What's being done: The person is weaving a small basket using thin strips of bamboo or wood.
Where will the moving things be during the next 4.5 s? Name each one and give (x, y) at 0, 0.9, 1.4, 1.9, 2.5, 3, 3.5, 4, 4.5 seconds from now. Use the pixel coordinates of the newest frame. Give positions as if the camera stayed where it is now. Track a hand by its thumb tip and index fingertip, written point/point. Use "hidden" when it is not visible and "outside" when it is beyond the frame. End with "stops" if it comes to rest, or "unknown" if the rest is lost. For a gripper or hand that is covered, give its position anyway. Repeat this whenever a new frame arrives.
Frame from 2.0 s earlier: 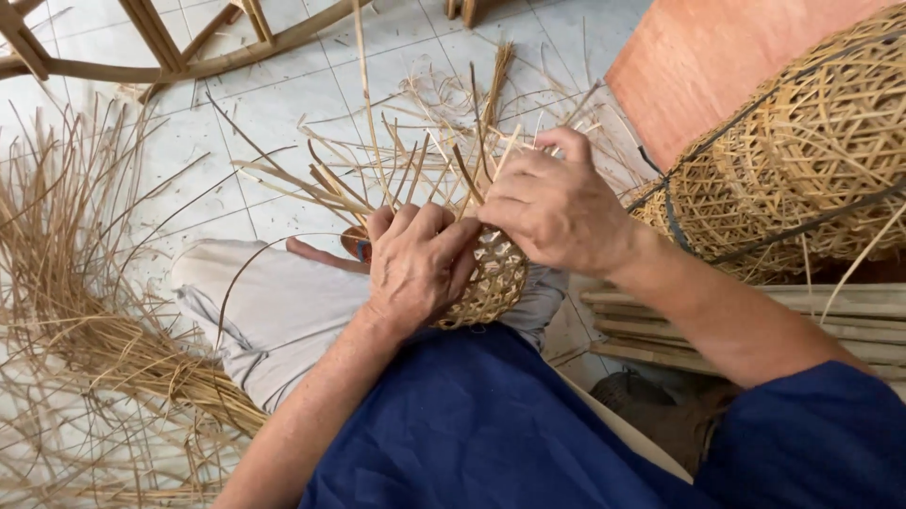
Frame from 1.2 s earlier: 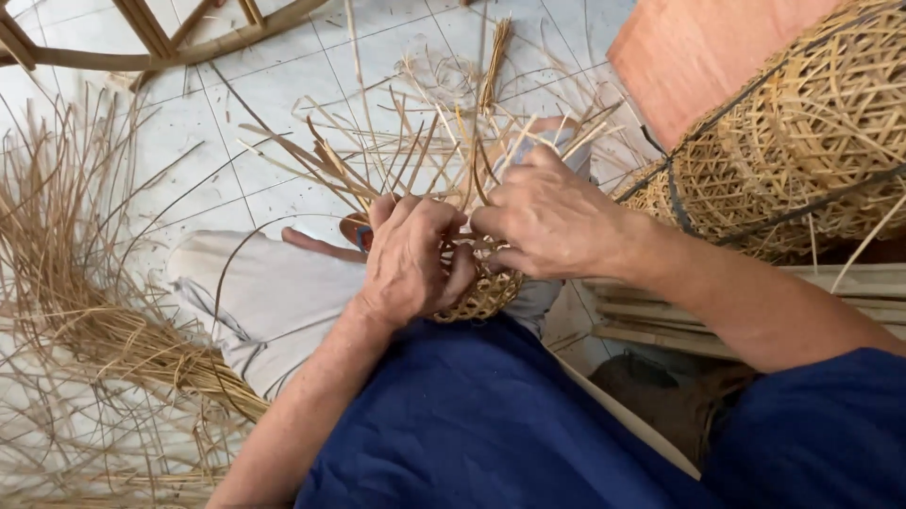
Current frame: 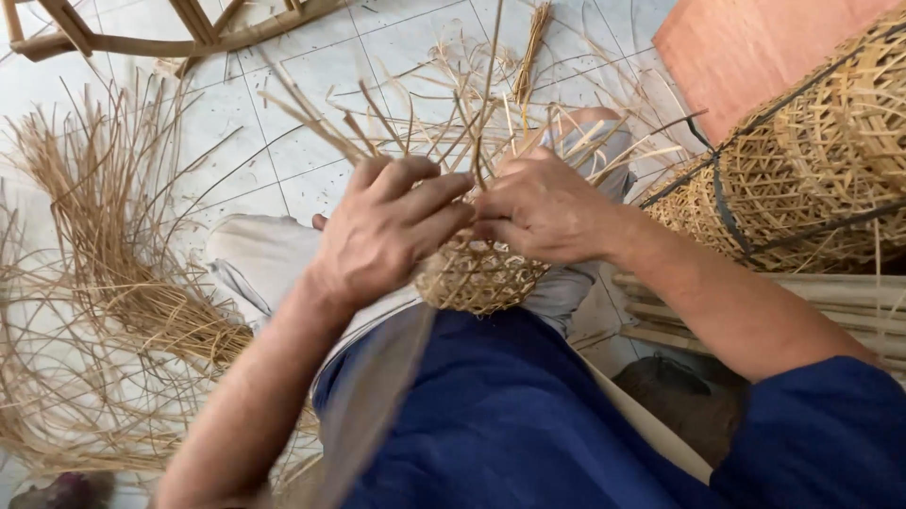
small woven bamboo basket: (478, 243) (468, 255) (467, 241) (471, 251) (488, 265) (494, 268) (493, 271) (490, 273) (482, 265)
left hand: (468, 218)/(470, 209) (445, 231)/(416, 231) (379, 251)/(384, 241) (398, 185)/(396, 212) (497, 295)/(483, 232) (490, 231)/(478, 233) (497, 245)/(485, 248) (498, 240)/(509, 238) (486, 236)/(501, 227)
right hand: (462, 226)/(479, 232) (466, 253)/(479, 254) (479, 245)/(472, 233) (491, 262)/(489, 256) (506, 265)/(491, 269) (521, 262)/(534, 263) (506, 275)/(519, 254) (502, 268)/(519, 259) (507, 233)/(517, 250)

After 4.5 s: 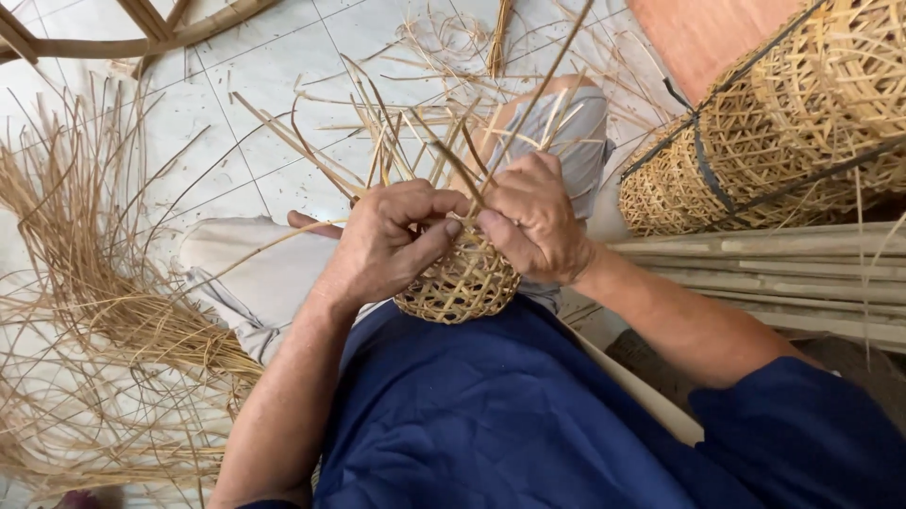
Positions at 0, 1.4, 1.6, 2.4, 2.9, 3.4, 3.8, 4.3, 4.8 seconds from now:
left hand: (457, 221)/(472, 210) (475, 264)/(470, 220) (479, 267)/(471, 221) (488, 278)/(473, 201) (499, 273)/(488, 193) (412, 290)/(411, 260) (440, 224)/(446, 210) (427, 245)/(400, 225) (326, 279)/(327, 280)
right hand: (480, 216)/(494, 232) (483, 224)/(489, 213) (511, 243)/(499, 218) (482, 246)/(479, 231) (489, 253)/(492, 232) (480, 216)/(480, 238) (461, 227)/(474, 238) (448, 240)/(456, 241) (462, 237)/(449, 237)

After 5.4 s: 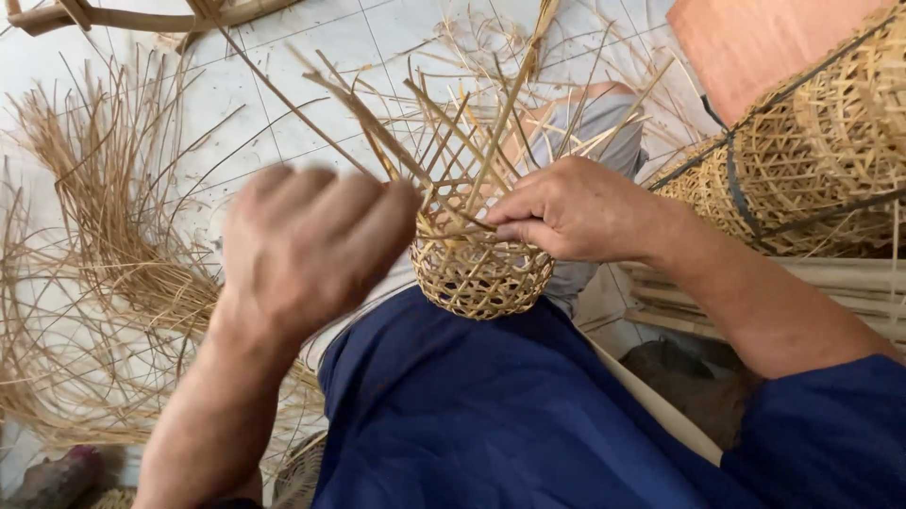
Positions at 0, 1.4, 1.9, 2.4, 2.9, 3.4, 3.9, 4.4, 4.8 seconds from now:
small woven bamboo basket: (478, 243) (490, 245) (489, 240) (493, 245) (495, 245) (497, 249) (501, 251) (505, 250) (497, 249)
left hand: (397, 170)/(390, 205) (465, 216)/(475, 203) (451, 228)/(464, 222) (464, 231)/(449, 246) (481, 229)/(466, 191) (482, 229)/(488, 213) (505, 259)/(490, 217) (504, 224)/(513, 210) (492, 225)/(483, 224)
right hand: (502, 238)/(483, 223) (493, 229)/(501, 226) (492, 229)/(515, 228) (495, 228)/(507, 230) (499, 222)/(517, 232) (498, 230)/(512, 239) (509, 230)/(515, 239) (510, 228)/(510, 240) (496, 226)/(508, 243)

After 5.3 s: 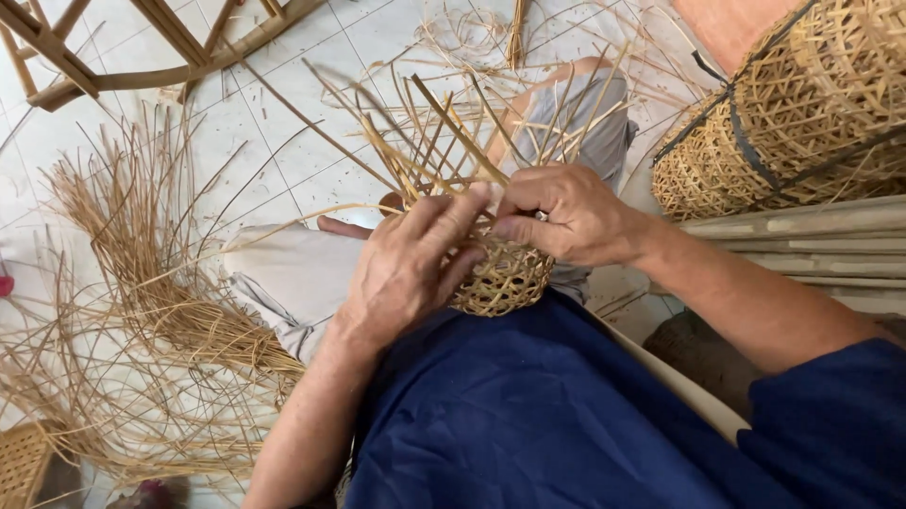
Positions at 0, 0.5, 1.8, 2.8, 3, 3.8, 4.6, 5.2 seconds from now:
small woven bamboo basket: (490, 246) (494, 251) (508, 236) (502, 243) (506, 240) (477, 237) (481, 246) (479, 247)
left hand: (489, 249)/(486, 184) (497, 251)/(495, 223) (523, 246)/(517, 214) (472, 228)/(455, 217) (449, 229)/(438, 220) (397, 205)/(397, 205) (410, 236)/(434, 226) (393, 220)/(383, 226)
right hand: (491, 224)/(509, 227) (505, 226)/(527, 243) (593, 200)/(592, 191) (529, 232)/(536, 237) (548, 230)/(530, 227) (475, 214)/(476, 223) (463, 220)/(459, 242) (448, 226)/(453, 233)

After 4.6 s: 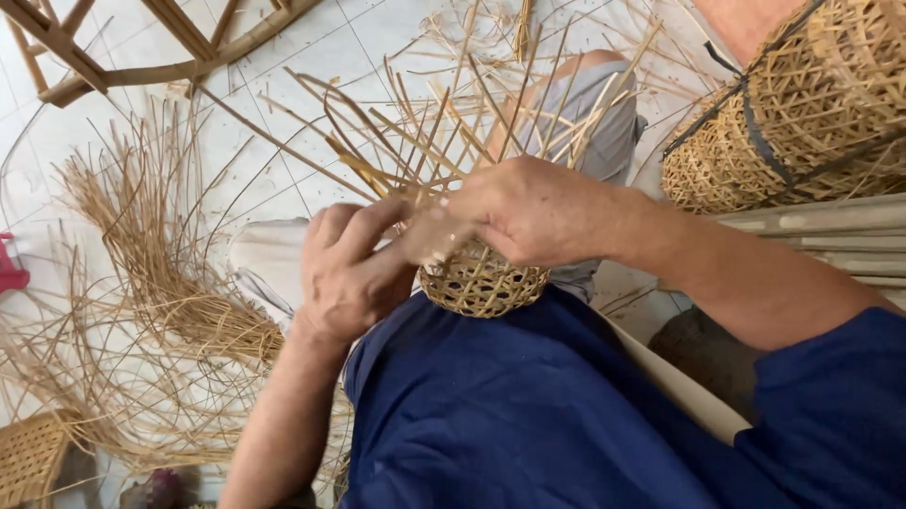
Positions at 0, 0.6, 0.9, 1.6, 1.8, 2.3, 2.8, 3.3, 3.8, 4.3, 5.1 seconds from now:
left hand: (410, 236)/(433, 225) (393, 219)/(382, 226) (404, 218)/(396, 202) (387, 296)/(394, 287) (401, 342)/(412, 324) (361, 139)/(346, 152) (434, 259)/(421, 228) (465, 235)/(461, 221) (445, 233)/(426, 185) (458, 201)/(449, 194) (461, 213)/(463, 191)
right hand: (464, 220)/(460, 241) (448, 226)/(454, 232) (441, 243)/(447, 235) (475, 219)/(475, 229) (478, 226)/(489, 239) (470, 233)/(499, 234) (471, 232)/(489, 241) (510, 208)/(508, 227) (504, 227)/(519, 231) (491, 238)/(492, 235) (490, 243)/(487, 234)

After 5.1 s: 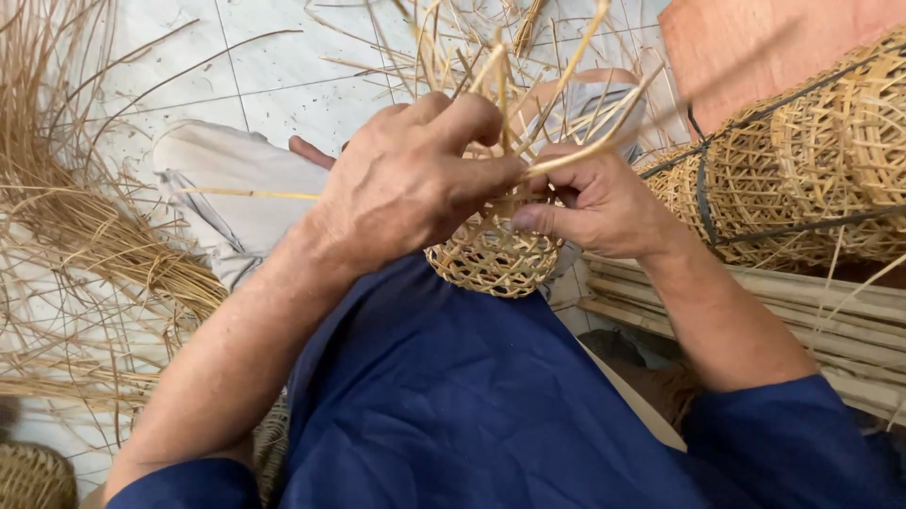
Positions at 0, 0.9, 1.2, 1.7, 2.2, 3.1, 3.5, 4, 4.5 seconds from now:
small woven bamboo basket: (493, 226) (513, 221) (516, 223) (518, 228) (522, 225) (511, 222) (522, 221) (529, 223) (534, 216)
left hand: (509, 180)/(521, 157) (511, 205)/(495, 184) (510, 207)/(514, 192) (508, 223)/(503, 209) (517, 197)/(524, 170) (505, 176)/(509, 178) (515, 216)/(518, 170) (531, 239)/(521, 187) (530, 222)/(550, 155)
right hand: (514, 221)/(510, 211) (530, 219)/(543, 227) (525, 220)/(541, 229) (520, 224)/(521, 232) (526, 220)/(527, 228) (537, 218)/(530, 217) (537, 245)/(525, 203) (544, 239)/(556, 215) (562, 199)/(556, 212)

